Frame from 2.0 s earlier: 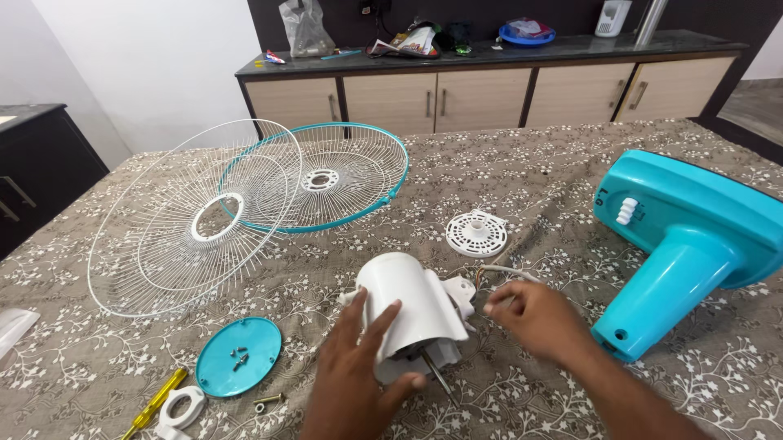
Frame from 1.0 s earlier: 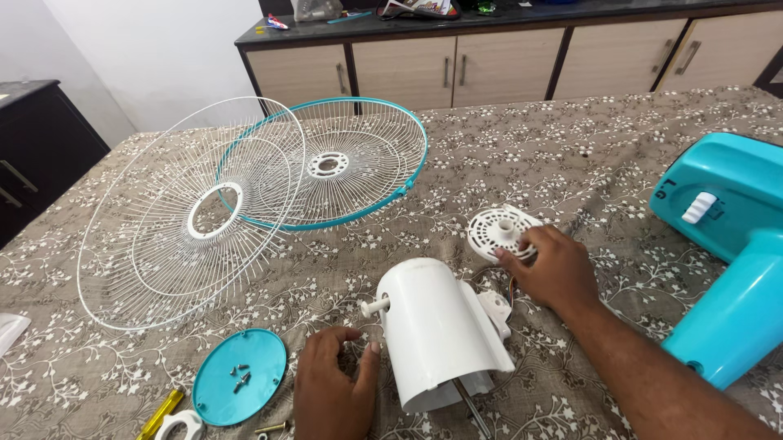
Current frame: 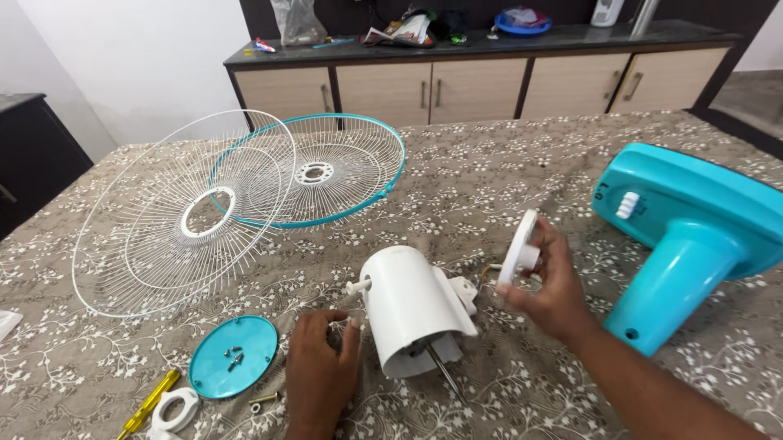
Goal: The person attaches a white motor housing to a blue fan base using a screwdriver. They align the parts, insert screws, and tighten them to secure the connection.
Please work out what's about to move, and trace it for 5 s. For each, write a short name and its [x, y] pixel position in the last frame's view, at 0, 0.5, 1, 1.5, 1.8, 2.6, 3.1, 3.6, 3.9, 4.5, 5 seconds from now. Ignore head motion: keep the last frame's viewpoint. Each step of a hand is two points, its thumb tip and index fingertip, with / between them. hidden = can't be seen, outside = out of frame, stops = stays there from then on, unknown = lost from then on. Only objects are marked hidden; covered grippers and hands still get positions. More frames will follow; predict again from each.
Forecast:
white fan motor housing with cable: [412, 309] [412, 309] [412, 309] [413, 301] [410, 301] [381, 309] [383, 312] [380, 309] [388, 309] [392, 309] [392, 285]
white round perforated motor cover: [519, 251] [469, 387] [480, 415] [547, 335] [537, 347] [402, 427] [404, 422] [402, 401] [406, 387] [398, 369] [386, 336]
left hand: [351, 324]/[340, 322] [396, 357]/[366, 325] [448, 430]/[433, 385] outside/[476, 375] [416, 372]/[427, 365] [387, 377]/[391, 350] [388, 383]/[394, 353] [392, 384]/[393, 353] [364, 379]/[379, 360] [383, 381]/[366, 320] [379, 351]/[360, 328]
right hand: [500, 290]/[533, 221] outside/[485, 344] [494, 399]/[512, 331] [567, 334]/[543, 317] [563, 343]/[543, 320] [420, 425]/[431, 394] [424, 430]/[436, 395] [422, 408]/[436, 373] [423, 396]/[437, 356] [418, 378]/[472, 338] [442, 342]/[460, 299]

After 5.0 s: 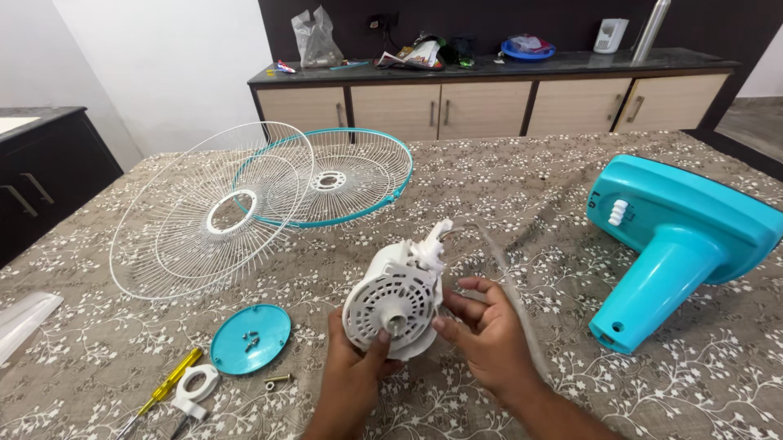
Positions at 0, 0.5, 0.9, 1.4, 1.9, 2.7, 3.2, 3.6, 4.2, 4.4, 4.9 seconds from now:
white fan motor housing with cable: [398, 274] [412, 269] [413, 269] [411, 269] [413, 273] [417, 275] [442, 286] [429, 306] [444, 294] stops
white round perforated motor cover: [390, 314] [439, 302] [433, 312] [436, 320] [442, 326] [442, 328] [446, 313] [429, 293] [445, 252] [443, 248] [443, 244]
left hand: [384, 328]/[367, 310] [411, 304]/[385, 290] [398, 302]/[396, 290] [401, 303]/[397, 287] [416, 314]/[410, 305] [440, 287]/[409, 259] [418, 255]/[418, 261] [396, 256]/[418, 266] [458, 300]/[427, 260] [456, 292]/[427, 254] [456, 283]/[429, 251]
right hand: [441, 321]/[459, 287] [452, 327]/[463, 280] [464, 321]/[460, 288] [469, 316]/[450, 302] [475, 308]/[458, 296] [469, 317]/[459, 294] [479, 297]/[455, 306] [462, 268]/[455, 267] [473, 249]/[465, 244] [475, 255]/[464, 244] [466, 281]/[463, 245]

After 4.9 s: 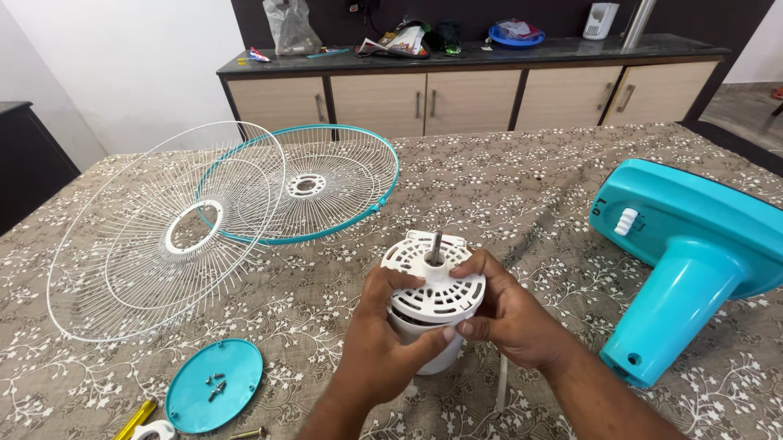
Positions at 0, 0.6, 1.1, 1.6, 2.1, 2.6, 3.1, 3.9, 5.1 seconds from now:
white fan motor housing with cable: [432, 328] [436, 332] [436, 330] [433, 329] [434, 331] [433, 334] [436, 340] [439, 342] [441, 353]
white round perforated motor cover: [433, 277] [439, 286] [439, 279] [442, 273] [436, 280] [437, 284] [441, 287] [447, 315] [461, 399]
left hand: [451, 331]/[417, 286] [455, 341]/[425, 299] [459, 345]/[423, 294] [450, 338]/[402, 252] [450, 350]/[392, 245] [465, 344]/[356, 245] [405, 292]/[401, 253] [391, 292]/[410, 278] [425, 326]/[432, 321]
right hand: [462, 324]/[456, 274] [468, 338]/[463, 288] [465, 343]/[461, 256] [464, 333]/[455, 254] [474, 334]/[448, 251] [459, 335]/[456, 245] [467, 335]/[455, 277] [486, 308]/[461, 269] [493, 337]/[459, 314]

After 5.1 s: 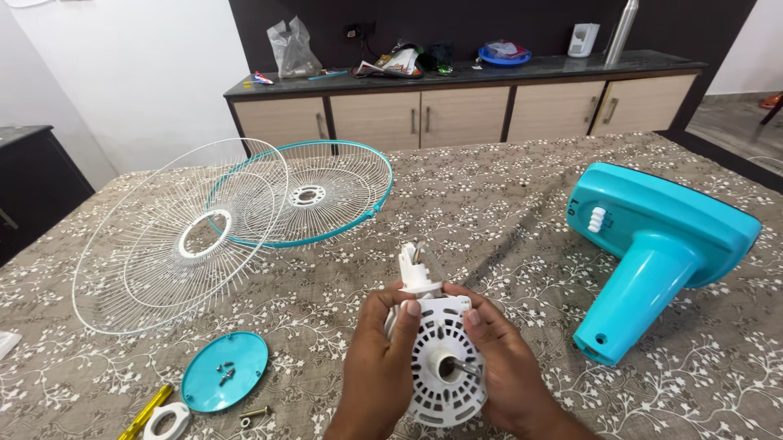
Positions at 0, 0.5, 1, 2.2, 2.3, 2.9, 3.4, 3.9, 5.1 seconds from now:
white fan motor housing with cable: [428, 325] [422, 323] [407, 319] [406, 319] [406, 319] [407, 314] [403, 314] [408, 315] [412, 311]
white round perforated motor cover: [445, 363] [434, 357] [417, 349] [418, 349] [418, 349] [417, 343] [409, 322] [413, 321] [421, 321]
left hand: [413, 300]/[420, 298] [400, 300]/[406, 301] [378, 293]/[391, 296] [387, 302]/[390, 291] [389, 303]/[391, 291] [386, 294]/[389, 284] [379, 276]/[382, 274] [378, 280]/[386, 278] [378, 324]/[382, 280]
right hand: [472, 310]/[444, 294] [460, 303]/[435, 295] [462, 286]/[422, 284] [441, 289]/[427, 286] [438, 291]/[425, 286] [428, 296]/[423, 281] [435, 329]/[428, 273] [435, 324]/[429, 272] [447, 324]/[442, 275]

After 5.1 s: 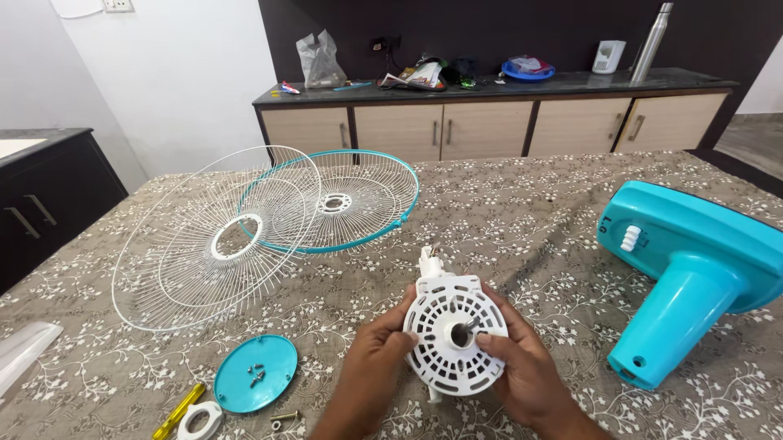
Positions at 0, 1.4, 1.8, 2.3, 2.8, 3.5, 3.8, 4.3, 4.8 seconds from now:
white fan motor housing with cable: [447, 325] [454, 320] [455, 324] [472, 325] [476, 323] [478, 321] [468, 323] [459, 326] [448, 332]
white round perforated motor cover: [456, 336] [476, 350] [481, 357] [507, 374] [510, 377] [511, 374] [494, 372] [485, 378] [464, 368]
left hand: [415, 337]/[417, 292] [435, 319]/[420, 297] [446, 311]/[444, 288] [480, 335]/[457, 289] [494, 351]/[460, 287] [491, 349]/[461, 284] [472, 342]/[459, 287] [458, 345]/[450, 293] [433, 333]/[433, 294]
right hand: [482, 340]/[476, 290] [486, 328]/[478, 293] [487, 336]/[482, 303] [489, 322]/[500, 313] [489, 327]/[501, 313] [489, 325]/[504, 314] [498, 322]/[498, 312] [504, 325]/[492, 315] [499, 319]/[478, 313]

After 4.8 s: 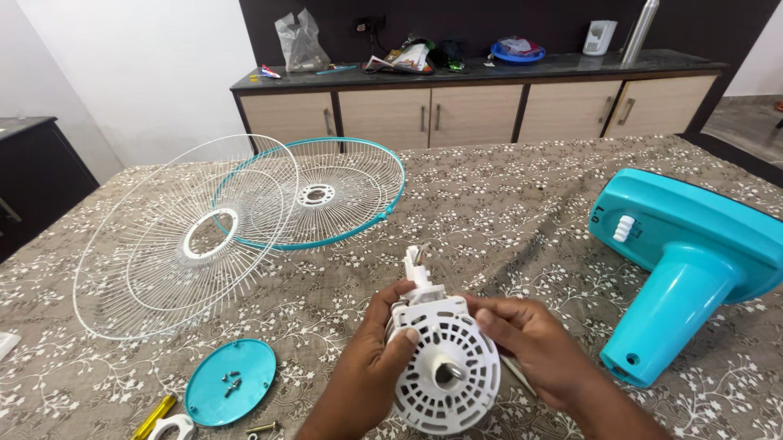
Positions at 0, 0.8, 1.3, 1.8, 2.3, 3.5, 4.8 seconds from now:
white fan motor housing with cable: [428, 330] [421, 327] [430, 326] [452, 353] [438, 349] [441, 350] [372, 320]
white round perforated motor cover: [445, 368] [431, 341] [464, 350] [488, 405] [443, 421] [455, 415] [377, 371]
left hand: [411, 333]/[413, 290] [402, 349]/[396, 281] [443, 350]/[390, 289] [466, 407]/[431, 310] [431, 403]/[429, 338] [435, 423]/[393, 312] [360, 372]/[328, 300]
right hand: [483, 314]/[460, 308] [466, 312]/[445, 314] [499, 320]/[482, 298] [521, 356]/[492, 335] [484, 409]/[476, 356] [516, 342]/[493, 350] [550, 304]/[533, 308]

